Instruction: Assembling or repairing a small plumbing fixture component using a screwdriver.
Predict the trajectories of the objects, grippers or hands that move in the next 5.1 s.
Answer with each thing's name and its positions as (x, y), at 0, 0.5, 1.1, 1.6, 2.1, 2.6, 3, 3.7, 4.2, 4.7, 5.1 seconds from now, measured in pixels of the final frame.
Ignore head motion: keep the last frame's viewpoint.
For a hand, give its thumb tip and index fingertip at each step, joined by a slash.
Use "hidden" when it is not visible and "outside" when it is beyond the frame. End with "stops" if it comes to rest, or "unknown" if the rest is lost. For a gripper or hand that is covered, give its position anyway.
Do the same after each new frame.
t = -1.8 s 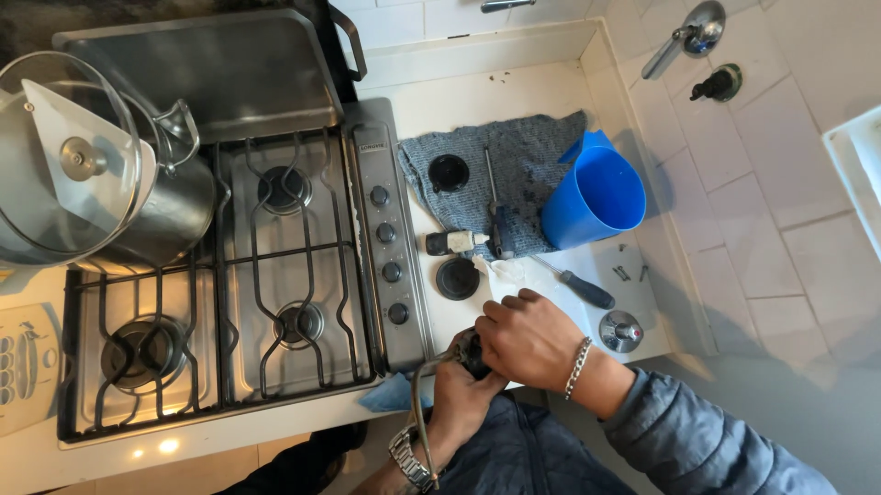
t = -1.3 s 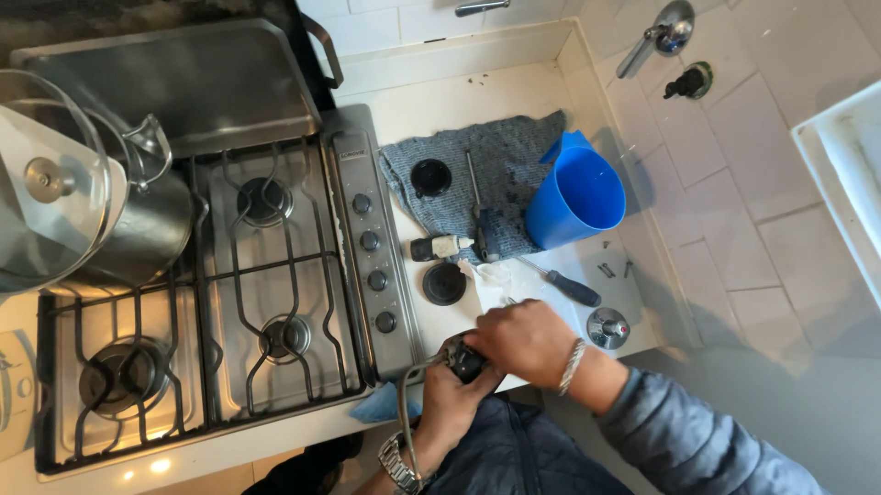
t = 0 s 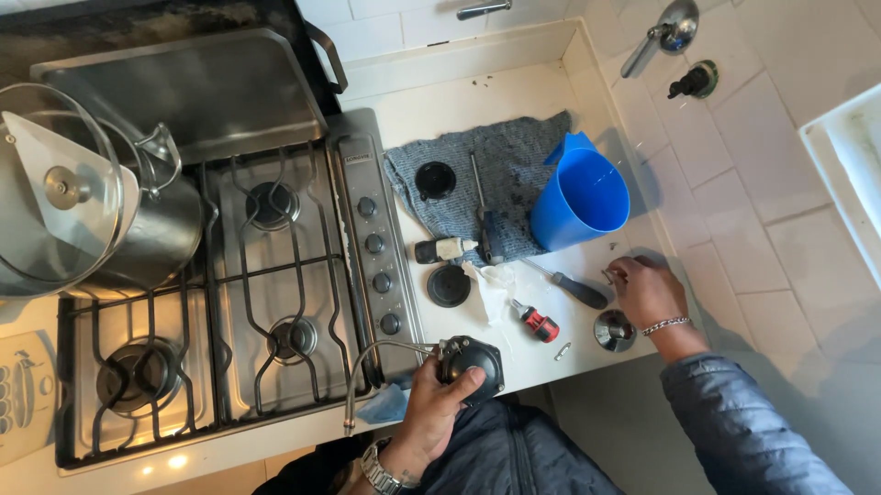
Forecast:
round black and metal valve with copper tubes: (471, 367) (471, 369) (474, 367) (459, 376) (435, 370) (449, 361) (448, 365) (485, 402) (486, 413) stops
small metal screw: (607, 276) (607, 276) (607, 276) (586, 295) (560, 319) (528, 348) (501, 343) hidden hidden hidden hidden
left hand: (476, 372)/(473, 353) (485, 375)/(474, 358) (479, 381)/(471, 346) (442, 365)/(456, 343) (411, 348)/(450, 340) (425, 339)/(459, 324) (423, 344)/(457, 327) (469, 402)/(469, 360) (483, 414)/(480, 375) (469, 410)/(475, 369) (473, 412)/(478, 372)
right hand: (615, 274)/(614, 267) (533, 343)/(538, 302) (575, 306)/(578, 299) (609, 275)/(610, 265) (616, 282)/(611, 270) (533, 349)/(527, 339) (502, 356)/(500, 344) (517, 376)/(503, 371) (517, 375)/(508, 373) (511, 378)/(503, 373) (511, 379)/(506, 377)

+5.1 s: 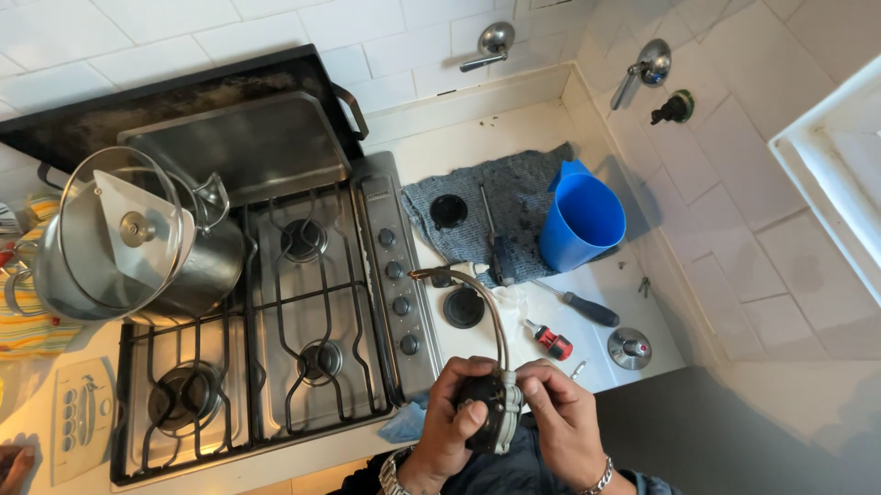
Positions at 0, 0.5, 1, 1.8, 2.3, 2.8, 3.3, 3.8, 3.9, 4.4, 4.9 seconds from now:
round black and metal valve with copper tubes: (493, 410) (496, 405) (496, 401) (492, 374) (477, 377) (456, 364) (478, 364) (481, 375) (481, 375) (486, 378) (487, 381)
small metal screw: (641, 286) (641, 286) (641, 286) (641, 286) (612, 306) (572, 334) (516, 373) (501, 393) (500, 393) (505, 397) hidden
left hand: (482, 409)/(489, 376) (480, 396)/(489, 368) (478, 394)/(487, 365) (508, 378)/(492, 344) (463, 364)/(480, 345) (434, 342)/(469, 338) (452, 343)/(488, 346) (460, 356)/(479, 349) (460, 357)/(479, 348) (465, 360)/(485, 352) (466, 361)/(486, 353)
right hand: (522, 385)/(518, 384) (524, 386)/(521, 378) (521, 381)/(518, 382) (521, 378)/(526, 372) (644, 289)/(638, 283) (644, 287)/(643, 276) (528, 381)/(529, 366) (508, 399)/(508, 388) stops

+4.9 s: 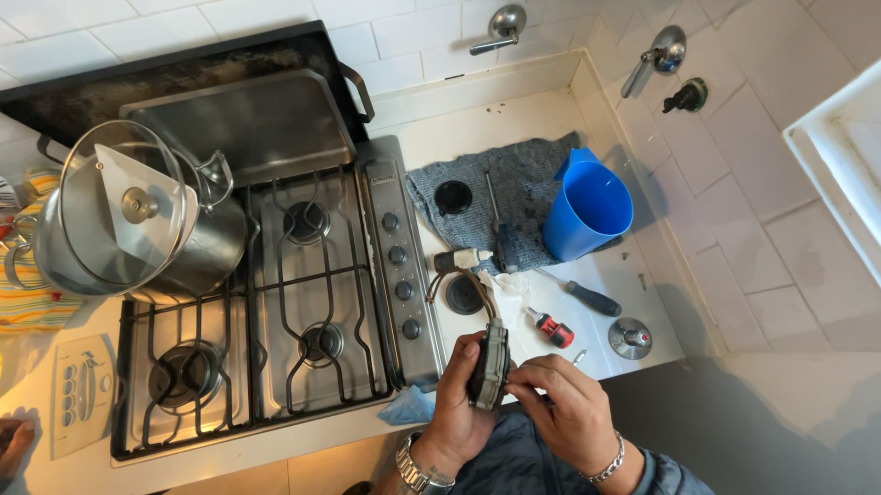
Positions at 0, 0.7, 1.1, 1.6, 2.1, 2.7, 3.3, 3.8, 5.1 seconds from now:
round black and metal valve with copper tubes: (490, 367) (494, 369) (493, 368) (492, 368) (484, 363) (480, 360) (448, 352) (465, 343) (487, 351)
small metal screw: (641, 282) (641, 282) (641, 282) (641, 282) (641, 282) (641, 282) (585, 322) (515, 373) (512, 384)
left hand: (470, 347)/(489, 340) (475, 346)/(494, 343) (473, 346)/(493, 342) (474, 345)/(493, 343) (466, 346)/(476, 337) (463, 342)/(475, 332) (424, 340)/(463, 332) (440, 331)/(481, 326) (447, 335)/(498, 336)
right hand: (511, 387)/(518, 374) (515, 384)/(520, 374) (513, 384)/(519, 373) (514, 382)/(518, 372) (508, 383)/(509, 387) (504, 375)/(503, 376) (648, 279)/(647, 281) (534, 382)/(537, 369) (527, 389)/(523, 378)

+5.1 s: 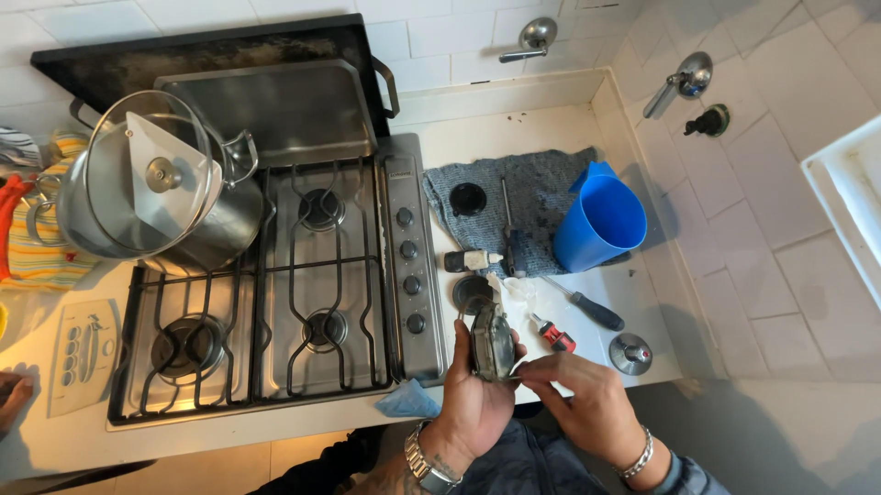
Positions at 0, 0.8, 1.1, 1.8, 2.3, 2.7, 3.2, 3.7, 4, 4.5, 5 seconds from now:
right hand: (528, 384)/(525, 373) (525, 376)/(530, 394) (522, 381)/(522, 378) (525, 360)/(525, 385) (517, 386)/(521, 382) (518, 385)/(524, 385) (519, 389)/(525, 403) (516, 395)/(523, 390) (515, 394)/(526, 392) (517, 387)/(520, 402) (522, 375)/(525, 400)

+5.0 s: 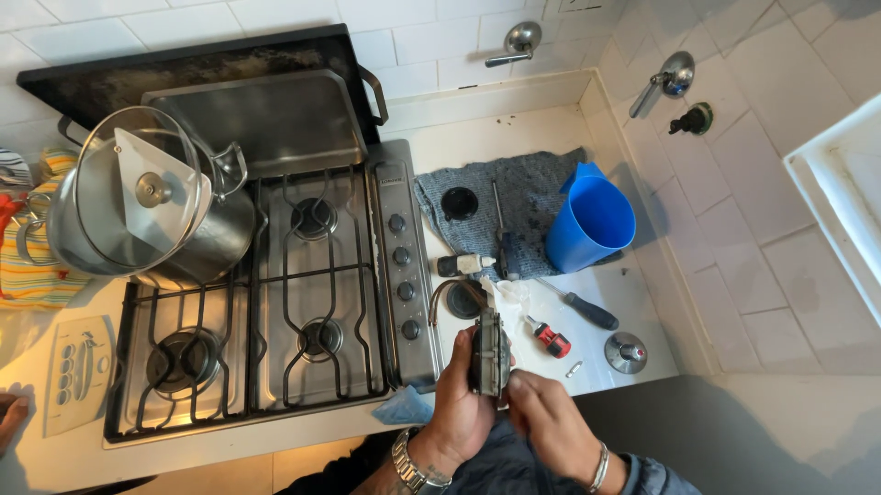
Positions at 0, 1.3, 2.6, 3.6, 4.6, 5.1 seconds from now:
round black and metal valve with copper tubes: (490, 355) (494, 361) (498, 362) (499, 352) (511, 349) (517, 350)
stubby red and black screwdriver: (551, 338) (551, 338) (551, 338) (551, 338) (566, 373) (570, 353)
left hand: (457, 334)/(495, 335) (460, 337)/(499, 331) (466, 340)/(501, 334) (468, 334)/(487, 327) (533, 360)/(513, 311) (532, 362)/(518, 308)
right hand: (516, 377)/(520, 402) (516, 388)/(520, 411) (513, 394)/(519, 400) (519, 373)/(528, 367) (554, 385)/(554, 345) (561, 365)/(549, 338)

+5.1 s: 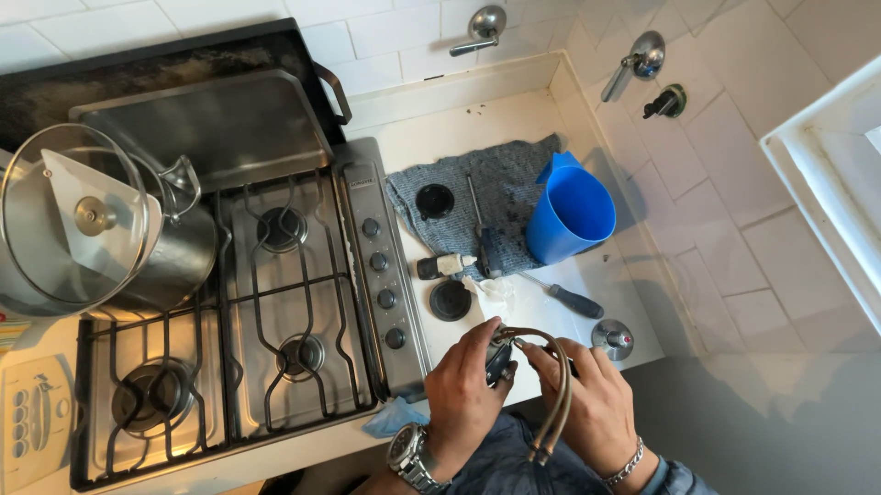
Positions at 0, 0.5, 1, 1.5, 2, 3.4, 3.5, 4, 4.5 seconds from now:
round black and metal valve with copper tubes: (497, 359) (496, 360) (498, 364) (491, 363) (483, 360) (482, 359) (482, 361) (479, 362) (470, 344)
stubby red and black screwdriver: (551, 357) (546, 363) (548, 367) (541, 367) (536, 363) (533, 357) (527, 360) (527, 363) (553, 372)
left hand: (513, 369)/(494, 316) (511, 369)/(494, 317) (515, 369)/(495, 321) (510, 366)/(488, 321) (501, 364)/(479, 319) (496, 364)/(480, 320) (496, 366)/(480, 320) (495, 363)/(479, 320) (500, 355)/(461, 318)
right hand: (542, 371)/(528, 344) (530, 384)/(547, 349) (534, 372)/(553, 352) (531, 384)/(549, 351) (529, 380)/(542, 342) (524, 378)/(519, 337) (523, 382)/(520, 340) (519, 374)/(521, 336) (544, 387)/(545, 348)

